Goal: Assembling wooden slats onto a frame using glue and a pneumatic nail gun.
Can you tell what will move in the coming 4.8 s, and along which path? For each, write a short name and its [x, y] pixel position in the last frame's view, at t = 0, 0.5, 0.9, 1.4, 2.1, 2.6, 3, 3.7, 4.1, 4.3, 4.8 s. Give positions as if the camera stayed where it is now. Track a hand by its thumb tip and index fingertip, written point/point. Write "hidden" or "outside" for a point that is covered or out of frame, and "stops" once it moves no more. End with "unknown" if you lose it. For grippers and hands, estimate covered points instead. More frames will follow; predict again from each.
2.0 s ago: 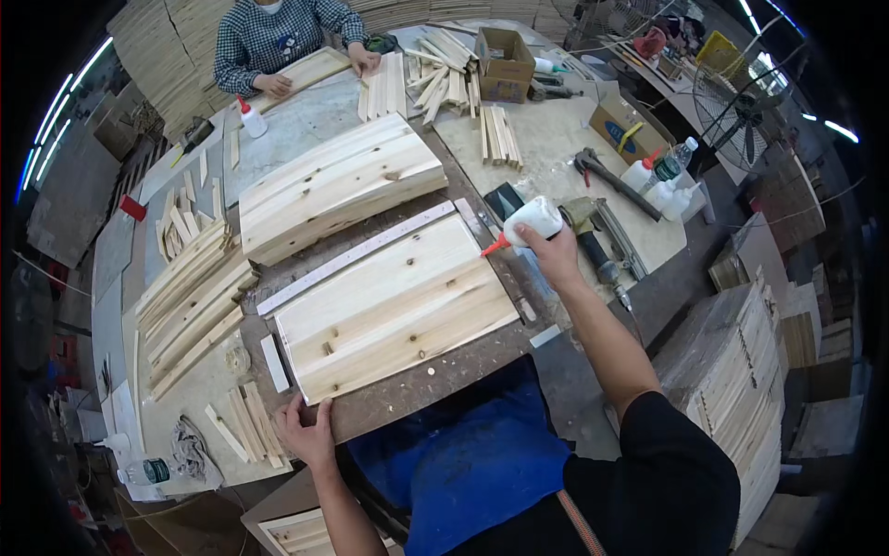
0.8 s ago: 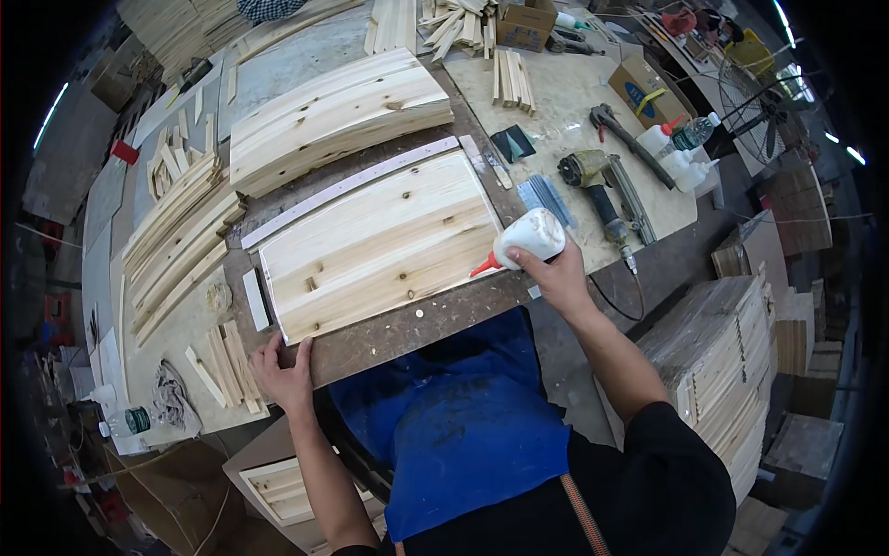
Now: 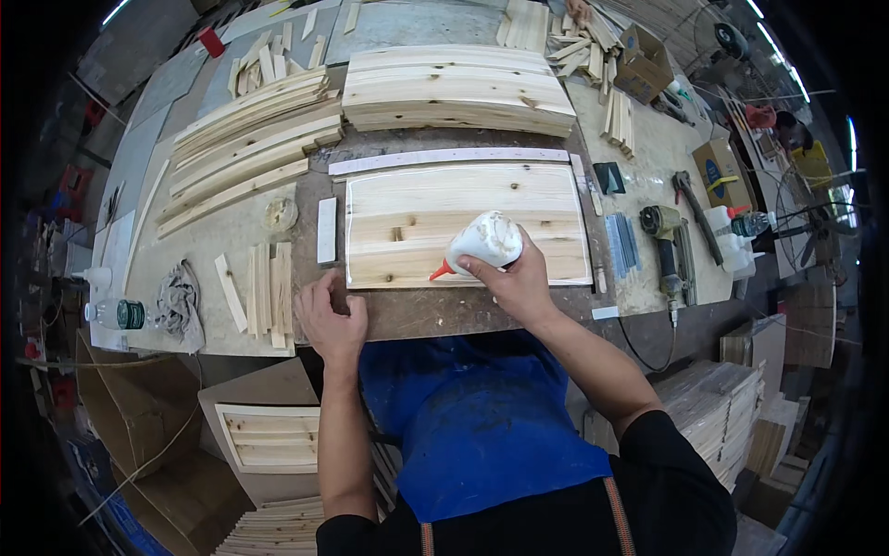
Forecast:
white glue bottle with red nozzle: [483, 245] [392, 236] [489, 200] [639, 173] [647, 180] stops
long wooden slat: hidden hidden hidden hidden hidden hidden hidden hidden [401, 271] [462, 318] [490, 334]
long wooden slat: hidden hidden hidden hidden hidden hidden hidden hidden hidden [479, 324] [493, 345]
left hand: [346, 298]/[334, 273] [330, 306]/[317, 279] [325, 310]/[313, 288] [324, 306]/[316, 287] [238, 213]/[237, 198] [235, 198]/[238, 179] [235, 200]/[236, 183] [208, 181]/[206, 174] [359, 268]/[422, 235] [461, 335]/[498, 302] [467, 351]/[467, 324]
right hand: [461, 261]/[479, 234] [373, 254]/[390, 226] [494, 184]/[471, 198] [646, 163]/[638, 159] [647, 226]/[628, 219] [612, 275]/[594, 278] [575, 284]/[560, 289] [541, 307]/[525, 312] [496, 325]/[494, 295] [517, 324]/[504, 298] [552, 333]/[536, 316]

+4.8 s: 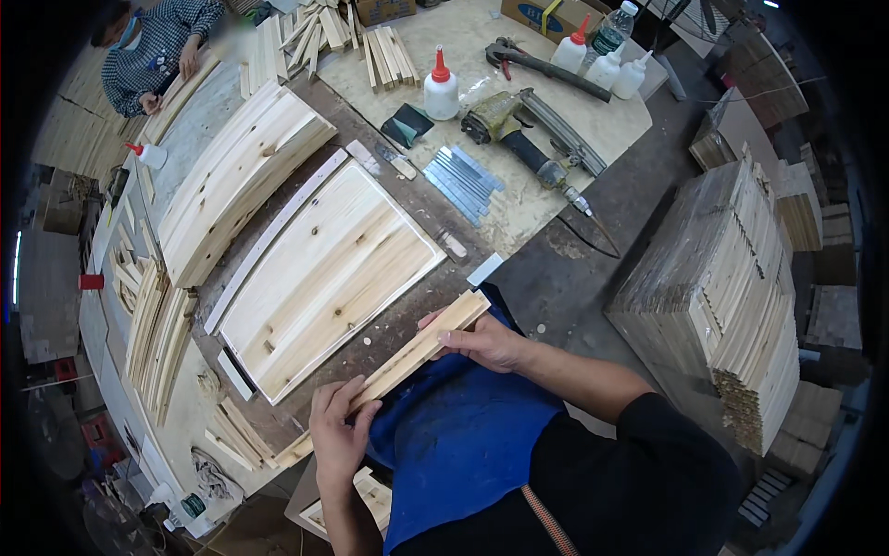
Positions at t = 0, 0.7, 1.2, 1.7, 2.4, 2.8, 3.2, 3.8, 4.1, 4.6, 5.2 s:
long wooden slat: [382, 374] [369, 357] [280, 275] [270, 240] [277, 244] stops
long wooden slat: [390, 381] [416, 360] [428, 354] [429, 360] [431, 360] [425, 360] [426, 349] [376, 356] [370, 356] stops
left hand: [373, 400]/[359, 378] [358, 385]/[341, 363] [286, 294]/[272, 276] [270, 256]/[268, 240] [283, 256]/[281, 242] [274, 260]/[272, 246] [394, 368]/[381, 342] [364, 374]/[354, 355] [370, 371]/[354, 353] [250, 435]/[233, 441] [259, 428]/[242, 427]
right hand: [438, 332]/[420, 321] [429, 318]/[422, 319] [448, 309]/[442, 310] [452, 306]/[448, 309] [458, 304]/[452, 308] [446, 305]/[440, 312] [445, 302]/[433, 311] [430, 312]/[427, 319] [442, 307]/[450, 325] [441, 341]/[446, 349] [416, 137]/[418, 122]

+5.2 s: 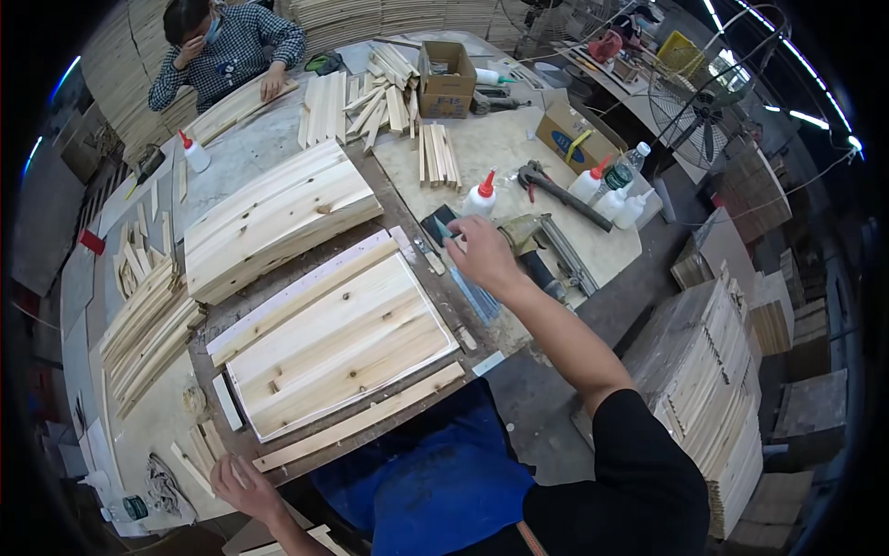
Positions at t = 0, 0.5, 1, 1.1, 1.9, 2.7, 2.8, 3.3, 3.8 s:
short wooden slat: hidden hidden [383, 332] [379, 358] [381, 375] [418, 290] [417, 291] [410, 290] [416, 299]
left hand: [237, 462]/[219, 455] [324, 456]/[317, 449] [386, 373]/[379, 349] [387, 365]/[386, 345] [382, 370]/[394, 369] [402, 431]/[400, 420] [398, 436]/[396, 427] [366, 436]/[354, 424] [236, 474]/[222, 475]
right hand: [450, 239]/[453, 226] [423, 176]/[429, 175] [444, 376]/[436, 359] [442, 397]/[433, 382] [417, 416]/[415, 386] [433, 322]/[433, 300] [433, 320]/[435, 298] [431, 316]/[430, 299] [446, 393]/[435, 380]

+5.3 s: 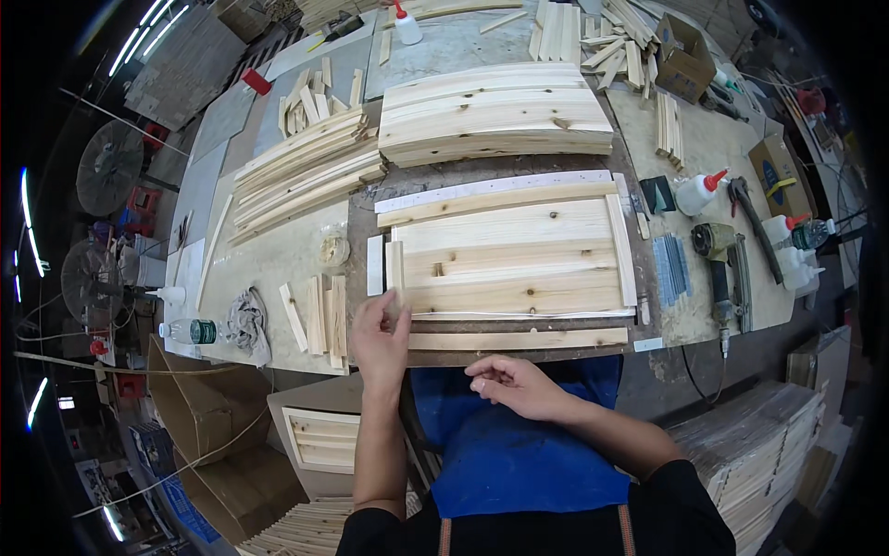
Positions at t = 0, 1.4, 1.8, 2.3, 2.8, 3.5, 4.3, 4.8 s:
olive pneumatic nail gun: [720, 264] [720, 264] [720, 264] [720, 264] [720, 264] [720, 264] [739, 265] [666, 195]
long wooden slat: [511, 341] [505, 332] [498, 319] [517, 321] stops
left hand: [410, 308]/[399, 294] [474, 348]/[478, 334] [477, 332]/[479, 317] [519, 335]/[525, 316] [513, 330]/[523, 315] [515, 330]/[524, 316] [524, 332]/[533, 318] [530, 330]/[535, 315]
right hand: [474, 385]/[466, 376] [622, 343]/[630, 328] [621, 324]/[626, 314] [641, 328]/[644, 317] [717, 306]/[729, 293] [633, 275]/[652, 253] [731, 276]/[743, 261] [651, 209]/[652, 208]

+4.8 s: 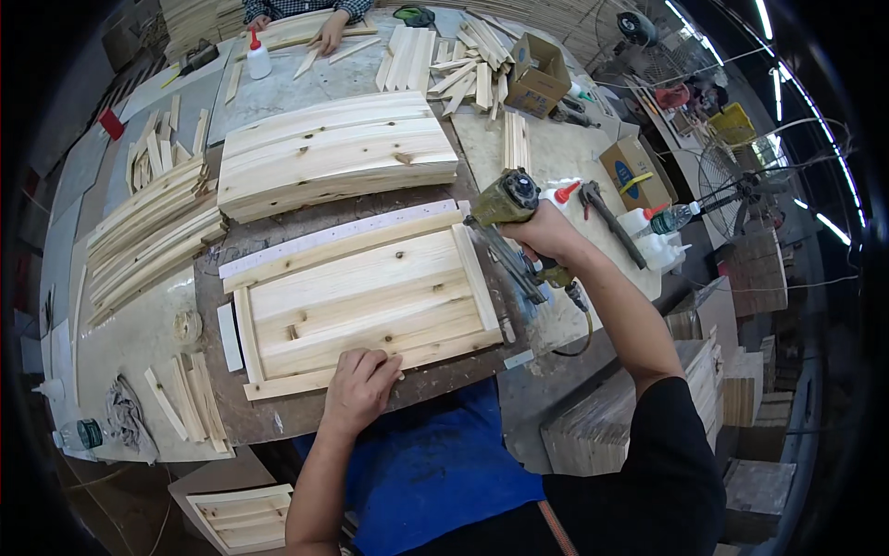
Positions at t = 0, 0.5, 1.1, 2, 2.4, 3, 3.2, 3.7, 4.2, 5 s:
olive pneumatic nail gun: [514, 215] [498, 210] [521, 258] [539, 314] [535, 321] [590, 279] [585, 252] [580, 264] stops
short wooden slat: [475, 275] [475, 275] [475, 275] [475, 275] [475, 275] [475, 275] [475, 275] [475, 275] [458, 267] [466, 314]
left hand: [397, 374]/[399, 358] [398, 378]/[399, 361] [396, 375]/[397, 358] [394, 373]/[396, 358] [392, 373]/[395, 358] [392, 372]/[395, 358] [395, 369]/[398, 356] [402, 372]/[403, 357] [398, 377]/[394, 358] [271, 347]/[228, 336]
right hand: [500, 231]/[501, 229] [487, 226]/[485, 220] [514, 277]/[513, 268] [533, 332]/[528, 313] [531, 342]/[526, 323] [577, 300]/[585, 283] [585, 275]/[596, 254] [484, 310]/[493, 287] [477, 292]/[487, 295] [474, 297]/[485, 296]

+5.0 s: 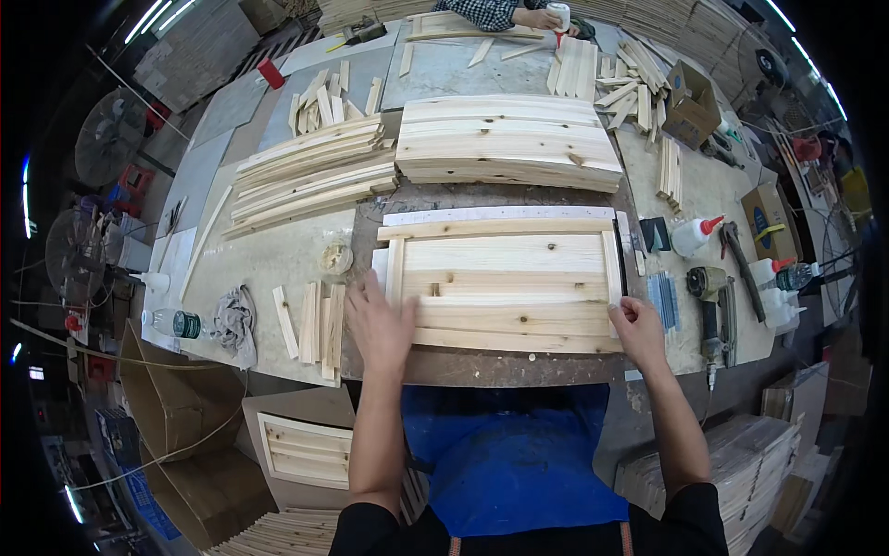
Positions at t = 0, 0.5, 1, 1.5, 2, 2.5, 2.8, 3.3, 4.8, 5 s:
olive pneumatic nail gun: [711, 304] [711, 304] [709, 292] [625, 241] [586, 218] [564, 210] [526, 214] [449, 204] [426, 264] [426, 270]
left hand: [414, 298]/[375, 277] [477, 358]/[484, 344] [484, 354]/[489, 340] [489, 354]/[493, 338] [492, 356]/[498, 341] [496, 355]/[501, 341] [495, 356]/[503, 341] [497, 357]/[505, 340] [505, 354]/[509, 337] [505, 355]/[508, 337]
right hand: [613, 306]/[622, 308] [674, 316]/[688, 303] [711, 320]/[727, 295] [626, 262]/[628, 261] [583, 237]/[586, 238] [560, 226]/[565, 226] [525, 233]/[529, 227] [459, 227]/[462, 218] [431, 284]/[436, 268] [434, 291]/[438, 275]

